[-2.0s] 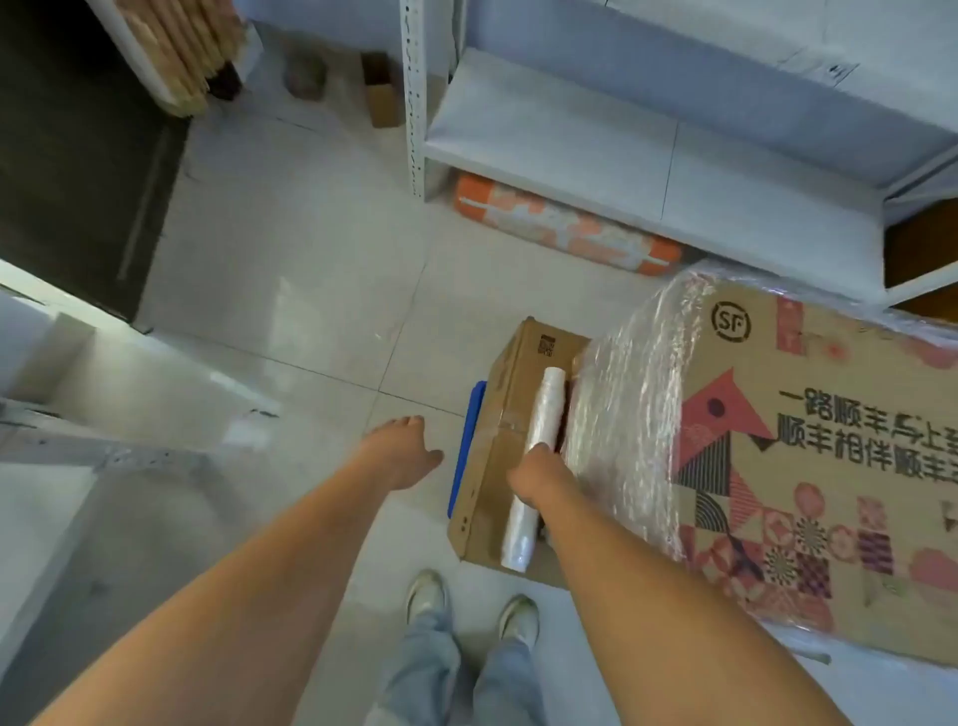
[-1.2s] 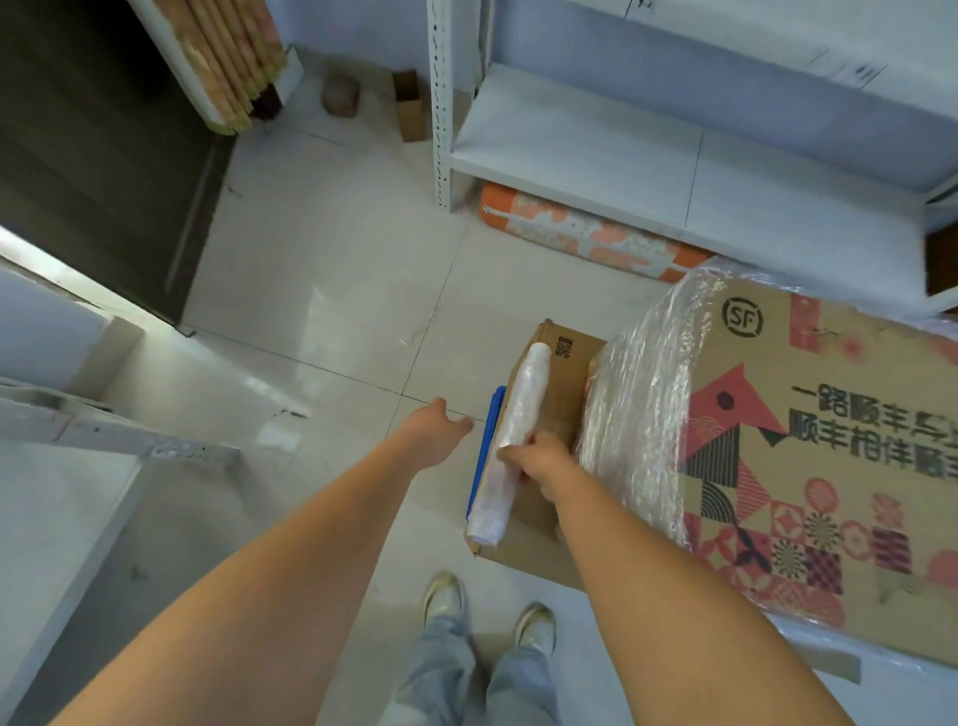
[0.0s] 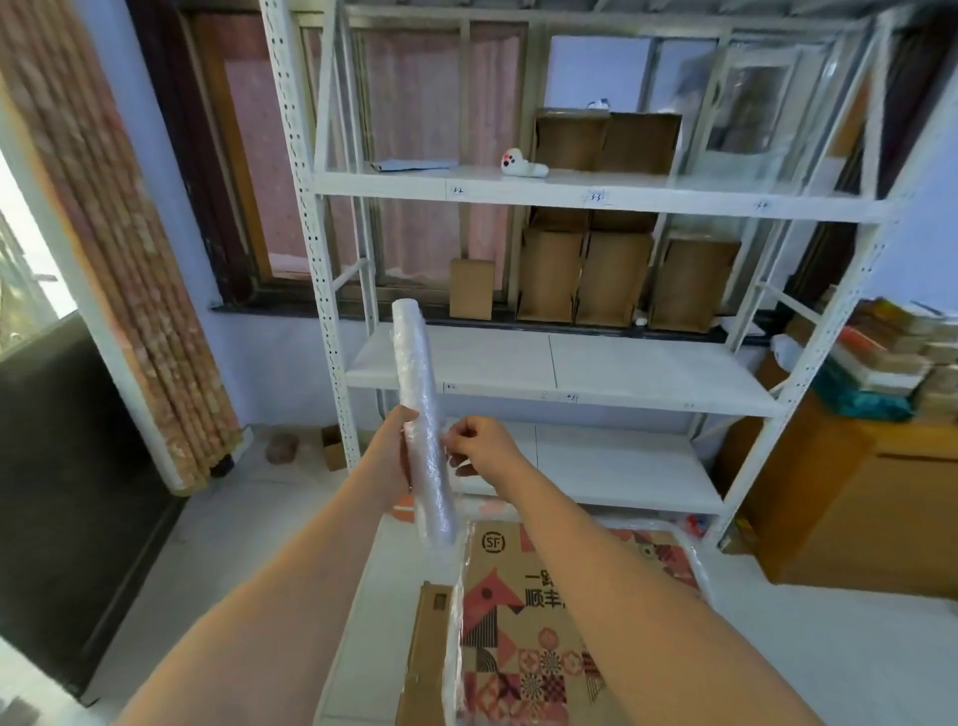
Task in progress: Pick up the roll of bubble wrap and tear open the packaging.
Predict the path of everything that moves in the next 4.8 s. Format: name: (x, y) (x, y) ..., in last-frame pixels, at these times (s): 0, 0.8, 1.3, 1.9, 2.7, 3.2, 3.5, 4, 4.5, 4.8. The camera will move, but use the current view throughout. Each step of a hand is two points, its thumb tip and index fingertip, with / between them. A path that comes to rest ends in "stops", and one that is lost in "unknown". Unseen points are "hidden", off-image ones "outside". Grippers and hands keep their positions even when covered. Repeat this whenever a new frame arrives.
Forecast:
roll of clear plastic wrap: (424, 424) (415, 426) (415, 429) (451, 457) (442, 488) (403, 520) (407, 555) (457, 554) (478, 536) (526, 551)
left hand: (417, 417)/(440, 429) (444, 415)/(426, 408) (436, 388)/(407, 403) (461, 435)/(452, 443) (468, 458)/(444, 473) (431, 511)/(395, 499) (430, 553)/(400, 534) (474, 552)/(454, 529) (478, 524)/(485, 508) (512, 554)/(549, 540)
right hand: (444, 438)/(452, 442) (453, 380)/(456, 384) (496, 382)/(487, 386) (496, 413)/(494, 419) (566, 437)/(555, 438) (440, 497)/(436, 502) (431, 527)/(426, 532) (516, 502)/(508, 508) (623, 530)/(622, 531) (524, 563)/(546, 533)

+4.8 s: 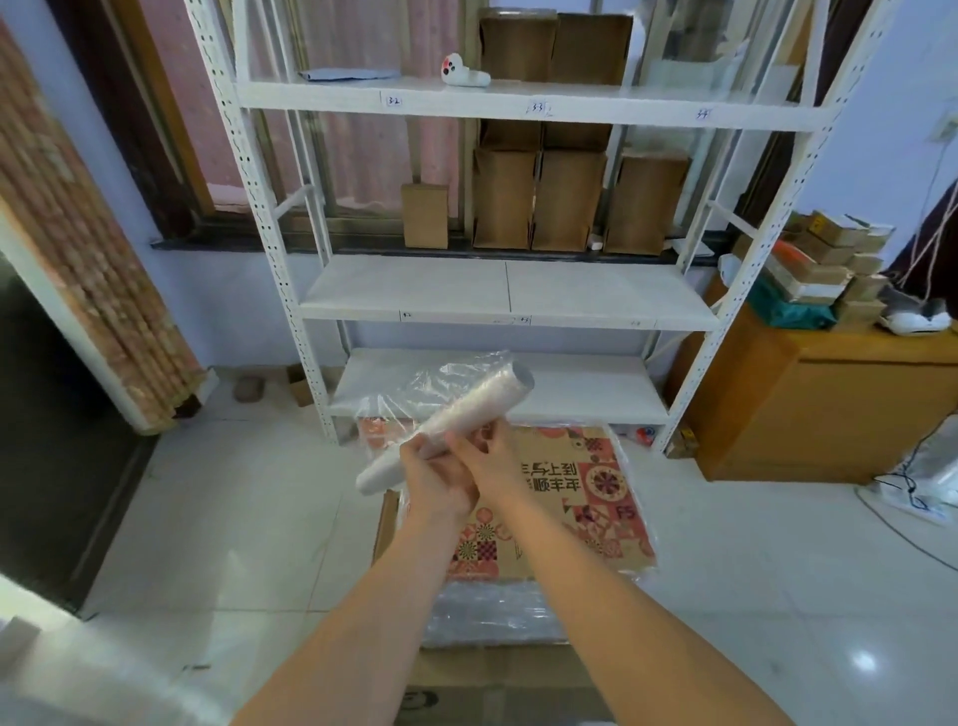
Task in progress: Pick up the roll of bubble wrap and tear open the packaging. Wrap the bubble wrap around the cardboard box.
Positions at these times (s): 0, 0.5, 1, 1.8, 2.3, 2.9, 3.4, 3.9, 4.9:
roll of clear plastic wrap: (446, 427) (445, 525) (445, 581) (488, 645) (477, 653) (487, 639) (492, 625) (490, 622) (496, 618)
left hand: (434, 430)/(469, 419) (361, 460)/(390, 505) (366, 512)/(369, 518) (362, 578)/(370, 581) (346, 580)/(354, 579) (356, 573)/(363, 571) (394, 539)/(400, 539) (413, 540)/(406, 541) (384, 621)/(388, 615)
right hand: (442, 434)/(463, 411) (428, 501)/(427, 474) (418, 554)/(442, 531) (466, 613)/(484, 601) (462, 644)/(482, 626) (467, 627)/(494, 623) (470, 610)/(504, 609) (469, 604)/(523, 597) (470, 603)/(521, 591)

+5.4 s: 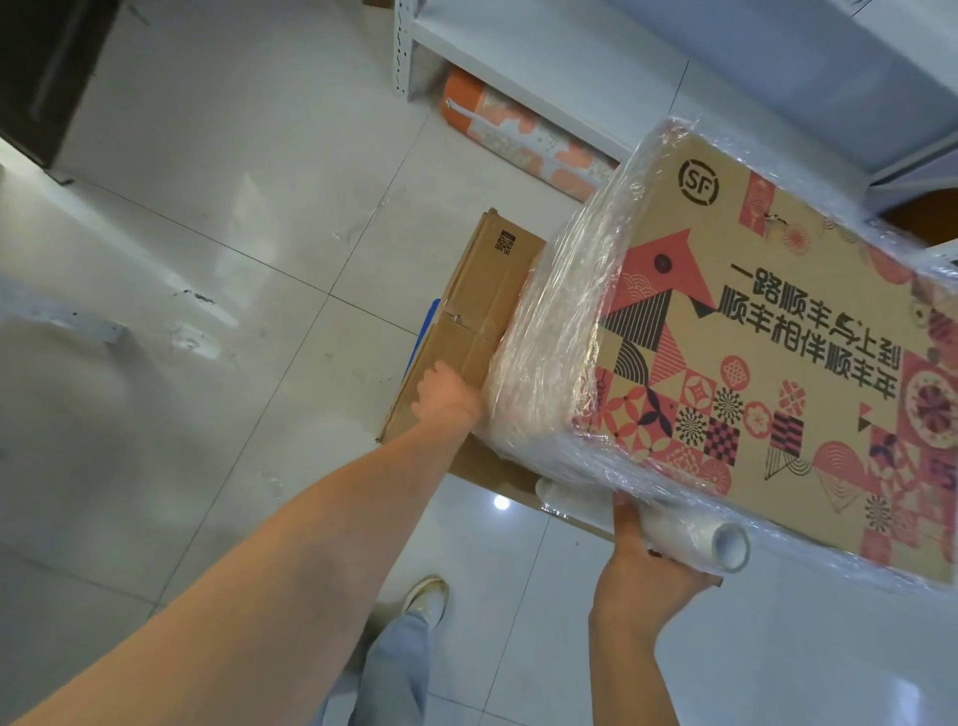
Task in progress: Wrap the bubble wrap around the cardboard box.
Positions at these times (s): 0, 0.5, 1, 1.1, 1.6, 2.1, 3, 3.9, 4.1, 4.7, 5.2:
roll of clear plastic wrap: (644, 521) (640, 514) (640, 512) (638, 511) (637, 513) (645, 509) (666, 534) (681, 553) (694, 554) (723, 569) (749, 579)
left hand: (461, 383)/(449, 377) (554, 294)/(579, 335) (556, 308)/(531, 328) (512, 282)/(502, 322) (642, 310)/(594, 304) (685, 348)/(546, 298) (657, 369)/(679, 241) (705, 402)/(662, 351) (712, 402)/(662, 348) (701, 401)/(666, 351) (701, 386)/(666, 342)
right hand: (631, 492)/(676, 511) (624, 481)/(677, 505) (620, 478)/(687, 495) (619, 478)/(685, 495) (609, 482)/(679, 493) (639, 531)/(632, 505) (666, 510)/(642, 517) (682, 548)/(660, 541) (690, 544)/(685, 539) (710, 554)/(699, 558) (743, 567)/(738, 570)

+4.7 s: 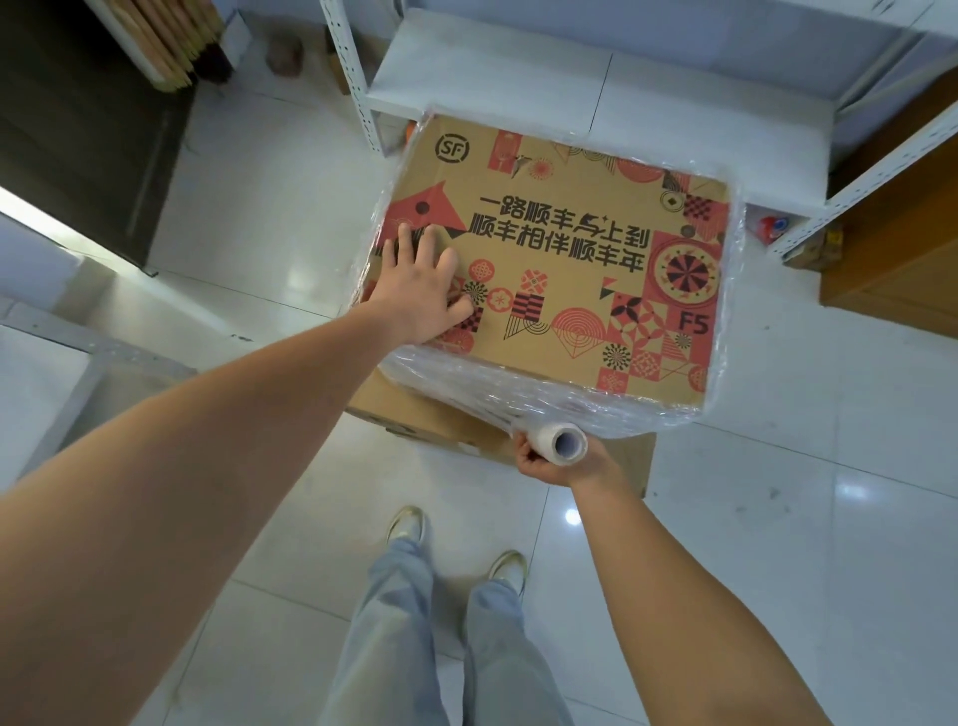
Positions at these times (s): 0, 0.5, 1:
roll of clear plastic wrap: (549, 439) (578, 447) (596, 458)
right hand: (541, 429)/(524, 430) (577, 440)/(564, 439) (588, 449)/(575, 456)

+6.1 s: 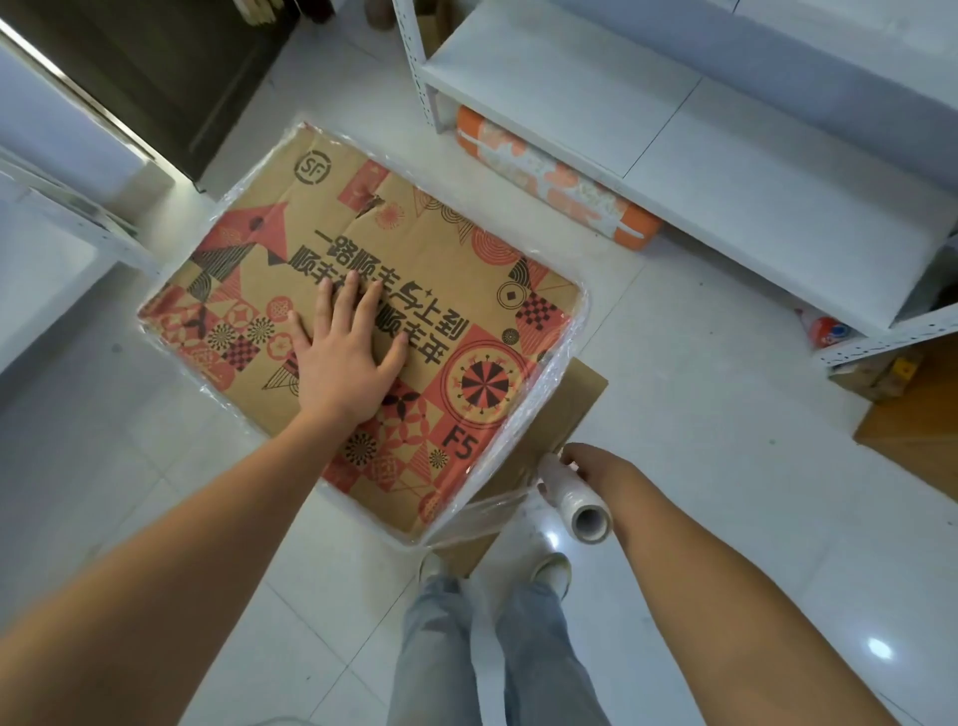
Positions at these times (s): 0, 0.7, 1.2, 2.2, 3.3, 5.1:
roll of clear plastic wrap: (572, 498) (600, 483) (614, 474) (628, 416) (658, 349) (584, 262)
left hand: (405, 330)/(376, 280) (404, 329)/(377, 279) (405, 333)/(378, 283) (414, 299)/(385, 321) (418, 301)/(385, 304) (432, 283)/(389, 299)
right hand: (558, 462)/(557, 468) (555, 448)/(551, 456) (552, 427)/(565, 448) (585, 397)/(600, 410) (613, 338)/(627, 353) (550, 259)/(556, 252)

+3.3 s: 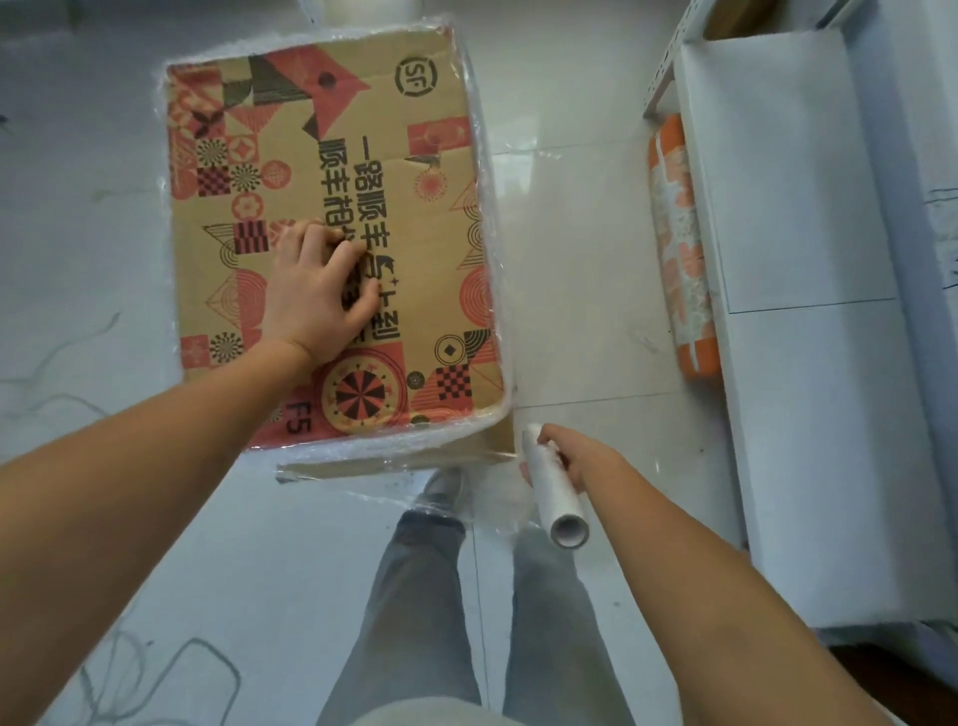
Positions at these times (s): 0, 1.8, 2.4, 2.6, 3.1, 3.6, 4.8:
roll of clear plastic wrap: (552, 485) (571, 366) (589, 356) (578, 345) (580, 322) (585, 292) (608, 263)
left hand: (372, 278)/(353, 252) (396, 274)/(365, 249) (389, 257)/(371, 239) (409, 218)/(379, 240) (415, 214)/(358, 180) (412, 211)/(355, 181) (416, 217)/(360, 204)
right hand: (531, 442)/(531, 462) (552, 335)/(556, 336) (552, 334)/(559, 355) (545, 339)/(555, 343) (553, 315)/(571, 317) (563, 280)/(575, 288) (563, 254)/(572, 251)

